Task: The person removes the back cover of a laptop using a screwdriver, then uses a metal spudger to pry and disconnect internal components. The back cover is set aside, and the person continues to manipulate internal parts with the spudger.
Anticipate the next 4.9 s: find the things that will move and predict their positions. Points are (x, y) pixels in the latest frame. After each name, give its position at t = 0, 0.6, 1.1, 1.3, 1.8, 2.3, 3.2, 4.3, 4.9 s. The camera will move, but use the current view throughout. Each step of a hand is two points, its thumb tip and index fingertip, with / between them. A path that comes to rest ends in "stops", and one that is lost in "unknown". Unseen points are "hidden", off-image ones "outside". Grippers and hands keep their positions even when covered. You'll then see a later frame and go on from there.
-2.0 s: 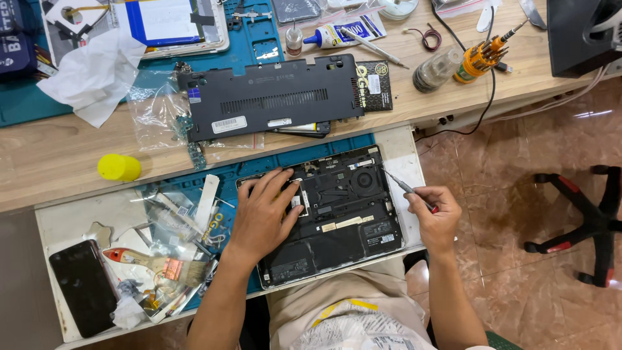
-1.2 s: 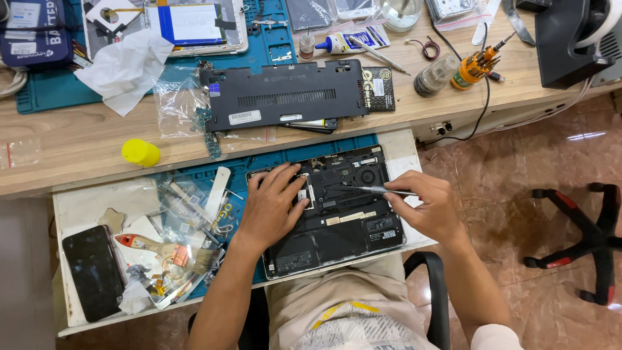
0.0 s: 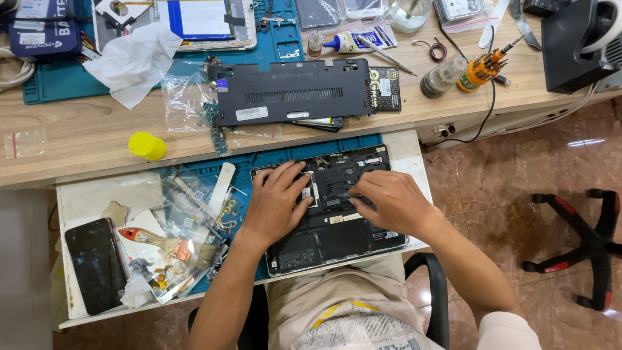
small silver precision screwdriver with red cap: (356, 195) hidden hidden hidden hidden hidden hidden (365, 172) (352, 170)
left hand: (310, 196)/(308, 178) (309, 197)/(308, 179) (328, 204)/(323, 160) (331, 200)/(330, 166) (335, 210)/(320, 154) (320, 213)/(326, 165) (310, 210)/(318, 169) (319, 202)/(330, 188) (315, 200)/(327, 181)
right hand: (353, 198)/(352, 194) (338, 199)/(323, 191) (339, 200)/(320, 191) (339, 200)/(323, 193) (336, 203)/(315, 186) (332, 198)/(317, 179) (335, 197)/(314, 182) (366, 172)/(363, 170) (357, 175)/(351, 162)

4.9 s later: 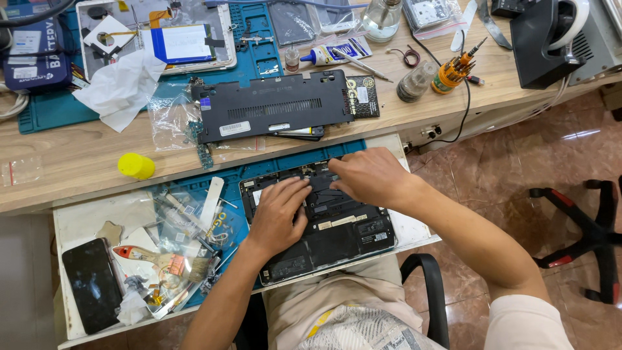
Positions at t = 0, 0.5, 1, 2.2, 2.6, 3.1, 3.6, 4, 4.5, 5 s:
left hand: (301, 207)/(311, 188) (314, 190)/(311, 149) (338, 185)/(334, 141) (325, 194)/(333, 150) (323, 195)/(333, 154) (318, 194)/(330, 150) (302, 186)/(317, 149) (283, 182)/(297, 149) (285, 185)/(308, 167) (294, 194)/(319, 170)
right hand: (339, 180)/(333, 168) (337, 177)/(327, 166) (334, 178)/(331, 168) (334, 184)/(334, 169) (336, 179)/(326, 167) (333, 180)/(325, 162) (341, 175)/(322, 163) (340, 175)/(326, 162) (342, 174)/(337, 171) (325, 184)/(324, 180)

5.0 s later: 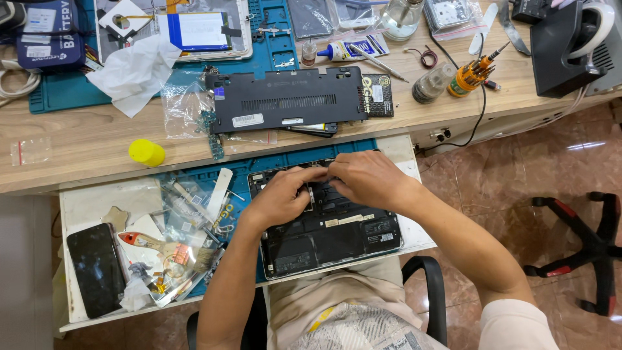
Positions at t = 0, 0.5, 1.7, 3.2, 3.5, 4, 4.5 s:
left hand: (303, 189)/(331, 167) (316, 192)/(320, 145) (325, 183)/(318, 145) (325, 190)/(324, 145) (326, 187)/(319, 151) (308, 187)/(319, 187) (307, 185)/(319, 184)
right hand: (335, 181)/(334, 178) (323, 181)/(314, 172) (323, 178)/(313, 172) (325, 182)/(308, 171) (323, 179)/(315, 169) (365, 194)/(365, 192) (364, 195)/(364, 192)

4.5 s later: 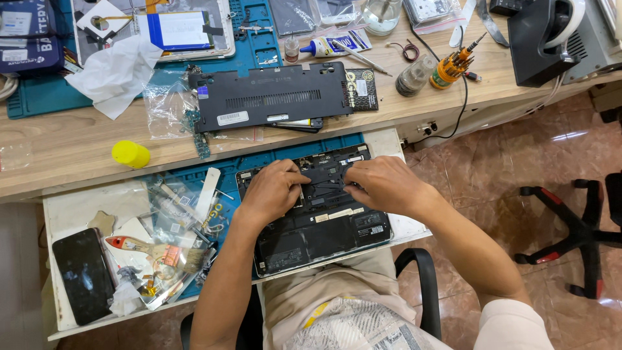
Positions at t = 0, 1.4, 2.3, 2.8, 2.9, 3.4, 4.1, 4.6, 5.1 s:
small silver precision screwdriver with red cap: (347, 185) hidden hidden hidden hidden hidden (350, 181) (366, 168) (381, 191)
left hand: (295, 181)/(307, 180) (342, 197)/(332, 149) (336, 192)/(330, 148) (338, 190)/(334, 160) (341, 189)/(335, 158) (339, 193)/(338, 157) (279, 176)/(288, 162) (287, 193)/(289, 180) (288, 186)/(290, 176)
right hand: (351, 188)/(352, 186) (340, 190)/(331, 179) (342, 189)/(330, 181) (343, 185)/(336, 173) (344, 184)/(333, 175) (342, 189)/(332, 180) (351, 187)/(353, 181) (368, 171)/(368, 166) (388, 190)/(387, 187)

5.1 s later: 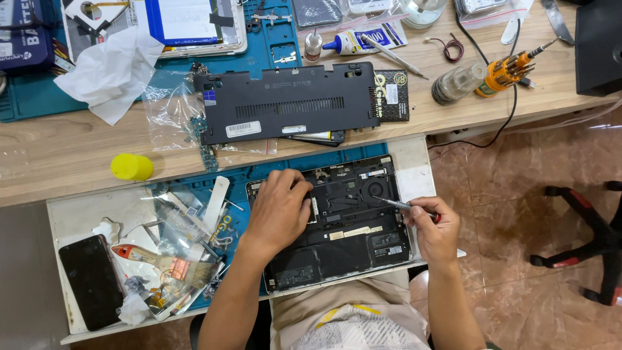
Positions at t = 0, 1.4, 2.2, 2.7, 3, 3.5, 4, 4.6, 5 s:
small silver precision screwdriver with red cap: (406, 207) (401, 208) (401, 207) (400, 208) (402, 207) (401, 206) (390, 201) (386, 200) (379, 201)
left hand: (306, 201)/(308, 190) (313, 193)/(313, 190) (327, 190)/(338, 169) (336, 193)/(342, 186) (343, 187)/(341, 184) (343, 186)/(341, 184) (341, 186)/(341, 181) (344, 187)/(345, 182) (336, 185)/(335, 178)
right hand: (414, 207)/(413, 203) (410, 207)/(409, 202) (411, 207)/(409, 202) (411, 206)/(409, 201) (410, 206)/(409, 202) (405, 208)/(409, 203) (392, 203)/(394, 199) (389, 203)/(386, 196) (384, 207)/(379, 201)

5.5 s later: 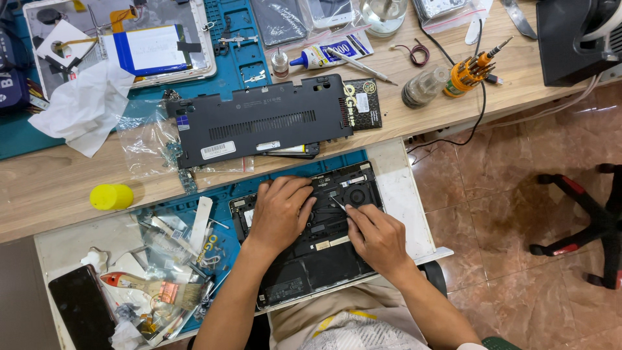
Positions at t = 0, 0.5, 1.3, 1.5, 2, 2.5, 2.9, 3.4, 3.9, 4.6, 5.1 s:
small silver precision screwdriver with red cap: (345, 209) (342, 207) (342, 207) (341, 207) (340, 207) (339, 206) (339, 206) (339, 207) (341, 208) (351, 206) (356, 202)
right hand: (348, 216)/(346, 209) (350, 215)/(346, 210) (345, 216)/(344, 209) (345, 216)/(342, 208) (344, 216)/(341, 210) (343, 213)/(341, 207) (344, 215)/(341, 212) (345, 217)/(341, 211) (348, 217)/(344, 212) (348, 204)/(346, 198) (354, 201)/(352, 199)

